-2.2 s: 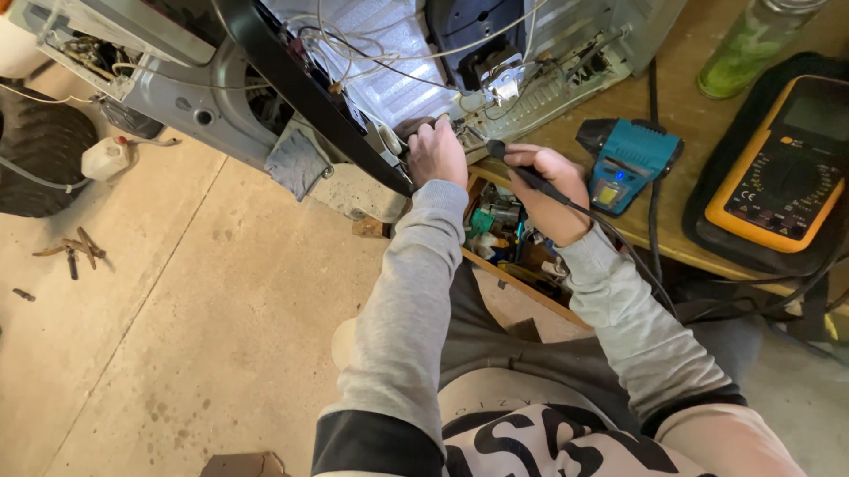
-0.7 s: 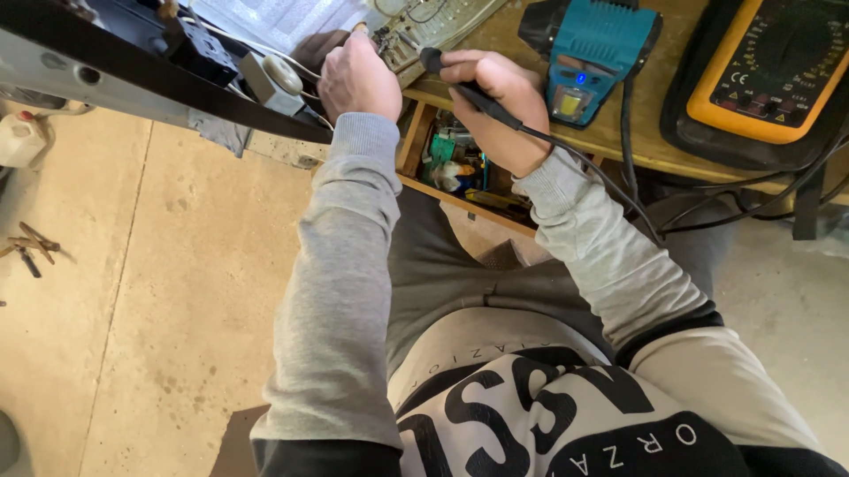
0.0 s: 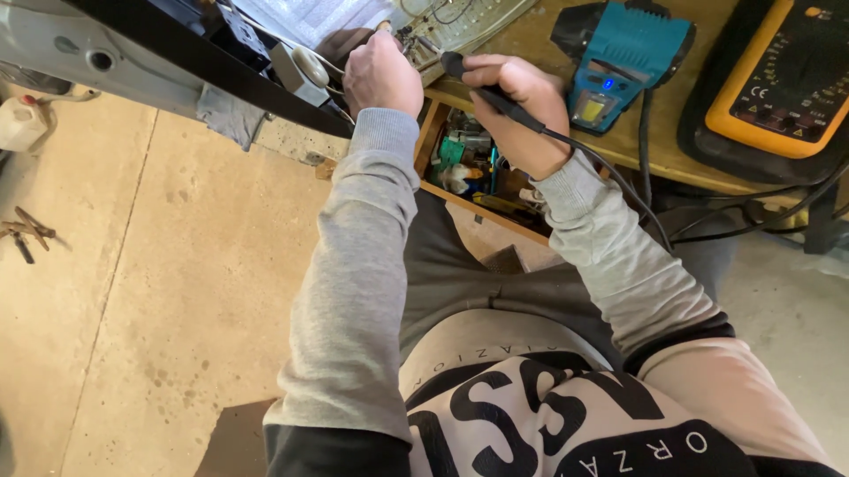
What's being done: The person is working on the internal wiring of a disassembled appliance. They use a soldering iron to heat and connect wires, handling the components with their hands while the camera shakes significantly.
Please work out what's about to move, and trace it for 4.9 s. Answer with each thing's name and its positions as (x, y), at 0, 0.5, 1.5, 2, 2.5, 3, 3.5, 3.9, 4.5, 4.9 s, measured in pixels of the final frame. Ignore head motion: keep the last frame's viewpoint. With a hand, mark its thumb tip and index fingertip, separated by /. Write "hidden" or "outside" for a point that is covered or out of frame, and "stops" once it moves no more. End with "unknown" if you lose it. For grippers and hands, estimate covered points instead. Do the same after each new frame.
black corded soldering iron: (488, 94) (485, 99) (484, 112) (480, 112) (483, 106) stops
right hand: (473, 93)/(472, 77) (471, 97)/(466, 82) (470, 114)/(469, 93) (469, 115)/(464, 94) (469, 110)/(467, 87) stops

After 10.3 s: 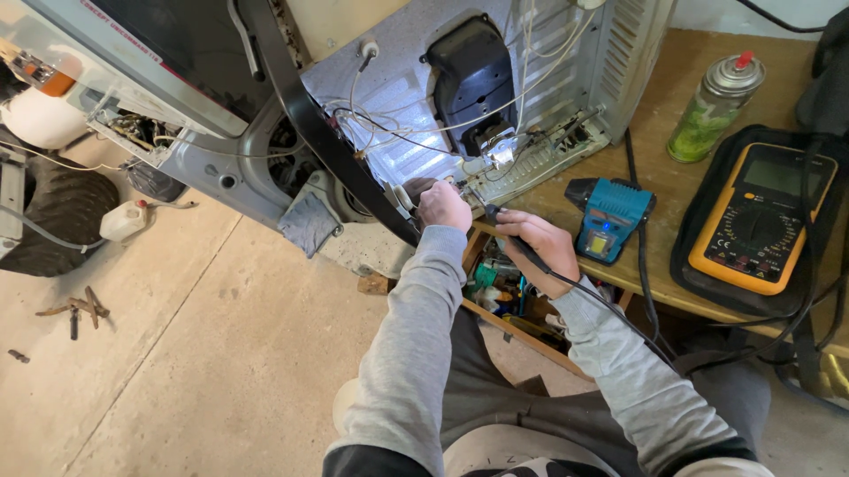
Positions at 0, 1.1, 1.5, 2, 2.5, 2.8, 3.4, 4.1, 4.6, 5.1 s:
black corded soldering iron: (515, 238) (519, 237) (524, 234) (523, 228) (511, 217) (511, 215) (515, 216) (517, 214) (525, 236) (554, 231)
left hand: (454, 195)/(455, 193) (454, 192)/(453, 195) (455, 191)/(452, 191) (502, 282)/(497, 277) (476, 324)/(459, 302) (475, 314)/(464, 308) (499, 228)/(461, 190) (475, 216)/(464, 186) (421, 215)/(327, 206) (404, 217)/(357, 201)
right hand: (508, 241)/(502, 227) (509, 239)/(508, 224) (512, 233)/(515, 222) (511, 226)/(513, 213) (505, 221)/(506, 205) (505, 220)/(507, 205) (507, 218)/(510, 205) (508, 219)/(511, 202) (513, 235)/(520, 220) (542, 235)/(547, 219)

